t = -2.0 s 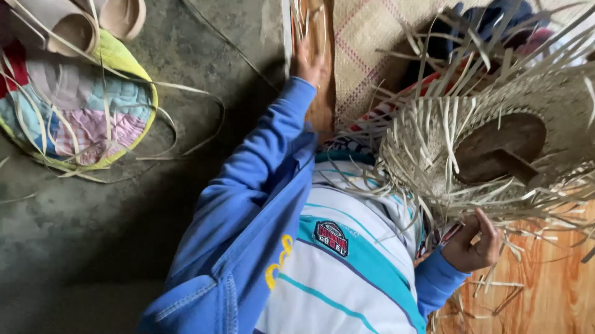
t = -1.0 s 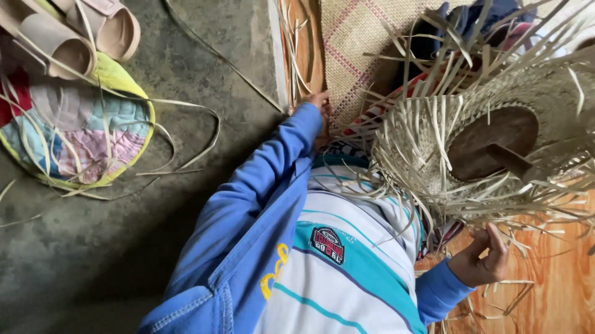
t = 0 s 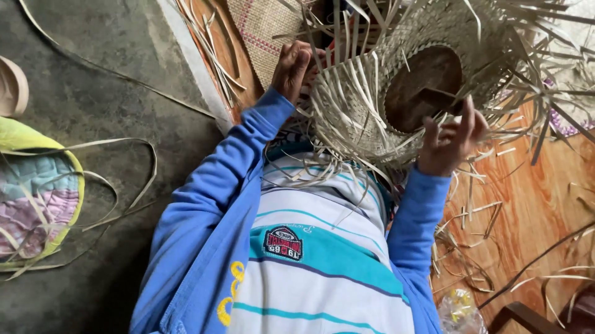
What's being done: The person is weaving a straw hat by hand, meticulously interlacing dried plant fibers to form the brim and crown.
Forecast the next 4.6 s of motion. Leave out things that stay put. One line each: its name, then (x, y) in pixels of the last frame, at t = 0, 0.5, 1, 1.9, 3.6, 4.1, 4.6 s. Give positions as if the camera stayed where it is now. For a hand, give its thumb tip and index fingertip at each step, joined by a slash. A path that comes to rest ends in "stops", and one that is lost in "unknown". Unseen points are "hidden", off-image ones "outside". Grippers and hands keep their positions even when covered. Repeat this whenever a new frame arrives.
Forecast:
partly woven straw hat on a wooden form: (414, 85) (421, 87) (419, 87) (422, 84) hidden hidden (362, 80)
left hand: (306, 54)/(321, 56) (335, 66)/(357, 73) (313, 65)/(329, 71) (194, 87)/(252, 102) (347, 213)/(331, 198) (317, 248)/(333, 238) (281, 211)/(301, 198)
right hand: (425, 117)/(467, 101) (445, 95)/(456, 99) (453, 94)/(462, 98) (458, 87)/(465, 92) unknown

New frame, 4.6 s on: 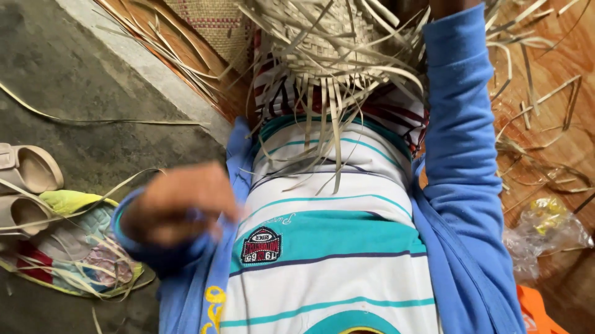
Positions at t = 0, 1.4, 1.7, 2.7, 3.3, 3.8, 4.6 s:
partly woven straw hat on a wooden form: (335, 28) (393, 10) (392, 4) (379, 4) (370, 7) (367, 10) outside
left hand: (219, 238)/(235, 218) (274, 59)/(264, 50) (289, 56)/(281, 55) (279, 51)/(268, 49) (257, 43)/(257, 63) (259, 36)/(255, 72) (263, 38)/(262, 49)
right hand: outside (403, 41)/(409, 40) (398, 28)/(403, 27) (392, 18)/(395, 10) (382, 23)/(386, 12) outside outside

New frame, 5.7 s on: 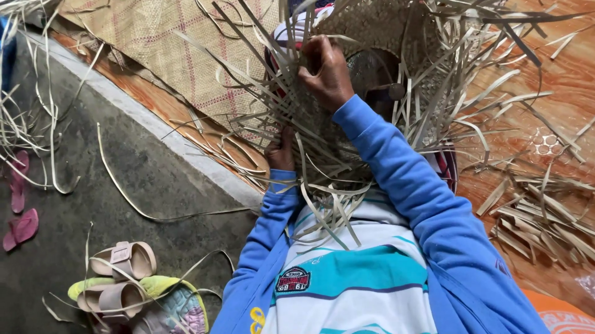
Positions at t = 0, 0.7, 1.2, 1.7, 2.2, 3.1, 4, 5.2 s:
partly woven straw hat on a wooden form: (367, 82) (365, 78) (374, 78) (367, 85) (366, 75) (358, 84) (385, 94) (381, 103)
left hand: (288, 130)/(289, 136) (285, 131)/(290, 137) (292, 130)/(295, 138) (288, 127)/(290, 128) (283, 122)/(286, 124) (280, 127)/(284, 133) (282, 144)/(266, 129) outside
right hand: (304, 70)/(305, 52) (300, 77)/(301, 44) (302, 87)/(312, 62) (298, 154)/(282, 131) (307, 155)/(288, 133) (368, 197)/(371, 210) (393, 26)/(386, 41) unknown

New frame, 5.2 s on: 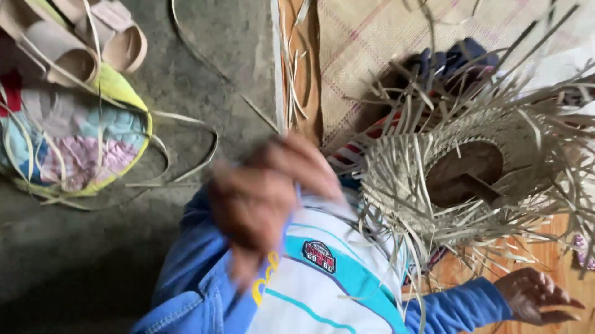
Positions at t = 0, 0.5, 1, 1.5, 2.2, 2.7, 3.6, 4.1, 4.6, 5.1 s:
long dried straw strip: (216, 71) (216, 71) (266, 49) (296, 43) outside outside hidden (559, 291) (498, 215) (466, 142)
left hand: (254, 256)/(280, 215) (234, 80)/(231, 83) (235, 53)/(231, 54) (220, 43)/(217, 46) (401, 152)/(387, 141) unknown

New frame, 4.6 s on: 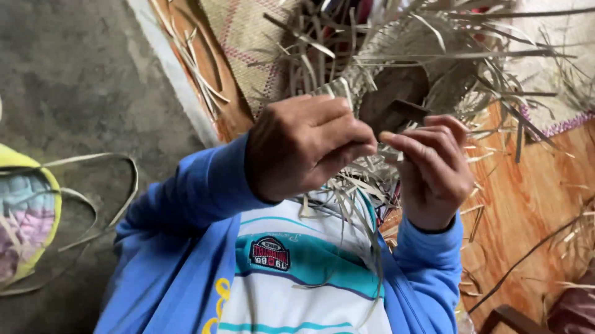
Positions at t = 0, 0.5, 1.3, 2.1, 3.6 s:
long dried straw strip: (377, 147) (299, 102) (315, 94) (296, 96) hidden
left hand: (366, 141)/(357, 140) (257, 109)/(253, 112) (304, 96)/(296, 86) (288, 101)/(292, 96) (282, 91)/(270, 74)
right hand: (387, 154)/(388, 139) (335, 95)/(342, 92) (321, 91)/(325, 86) (307, 94)/(312, 89) unknown

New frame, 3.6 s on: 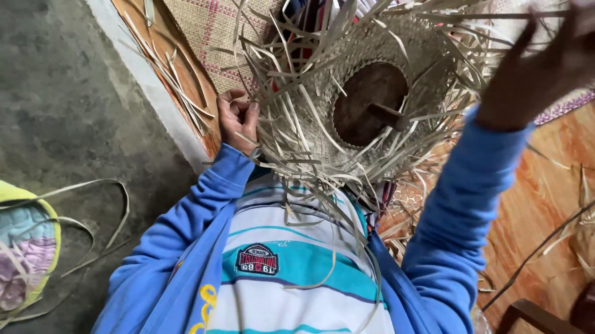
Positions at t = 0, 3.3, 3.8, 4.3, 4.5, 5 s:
partly woven straw hat on a wooden form: (367, 100) (403, 114) (383, 100) (401, 107) (402, 102) (385, 89)

